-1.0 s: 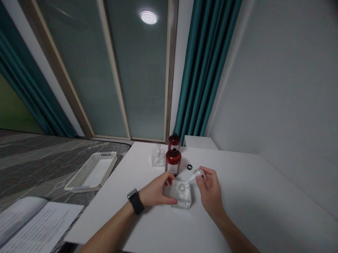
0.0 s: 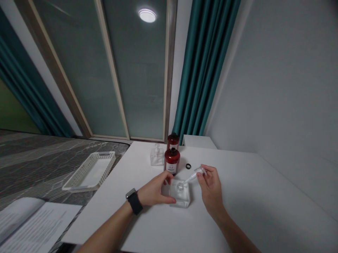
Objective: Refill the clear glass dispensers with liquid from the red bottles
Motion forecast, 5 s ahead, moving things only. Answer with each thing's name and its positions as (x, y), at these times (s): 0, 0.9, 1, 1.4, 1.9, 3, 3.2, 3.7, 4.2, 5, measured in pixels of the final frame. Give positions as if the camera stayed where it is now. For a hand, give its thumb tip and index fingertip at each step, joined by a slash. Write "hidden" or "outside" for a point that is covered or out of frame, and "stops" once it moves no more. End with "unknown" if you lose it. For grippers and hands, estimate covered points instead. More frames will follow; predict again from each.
clear pump head with tube: (197, 172) (205, 167) stops
left hand: (174, 203)/(173, 182) (174, 202)/(173, 182) (174, 201)/(173, 182) (173, 202)/(173, 182) (174, 201)/(174, 183) (173, 201)/(173, 183) (174, 202)/(174, 182) (174, 202)/(174, 182) (167, 173)/(167, 173) (175, 165)/(173, 153)
right hand: (197, 173)/(200, 168) (203, 169)/(205, 166) (202, 170)/(203, 167) (202, 168)/(200, 164) (203, 168)/(201, 161) (206, 165)/(204, 160) (194, 179)/(191, 169) (184, 207)/(179, 179) (183, 208)/(178, 184) (187, 209)/(178, 184)

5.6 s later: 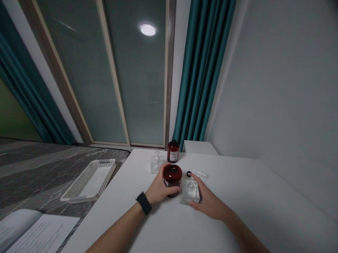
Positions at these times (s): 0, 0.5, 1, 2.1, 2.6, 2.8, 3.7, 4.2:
clear square glass dispenser bottle: (190, 191) (189, 190) (188, 188) (196, 183) (192, 186) (193, 186) stops
left hand: (179, 188)/(171, 164) (178, 188)/(172, 168) (178, 186)/(172, 167) (175, 193)/(174, 168) (173, 196)/(174, 169) (174, 196)/(175, 170) (176, 195)/(175, 169) (177, 195)/(176, 170)
right hand: (192, 203)/(190, 175) (186, 201)/(190, 175) (183, 197)/(190, 174) (190, 189)/(201, 165) (187, 196)/(195, 168) (186, 195)/(195, 174) (188, 193)/(195, 175) (188, 192)/(196, 177)

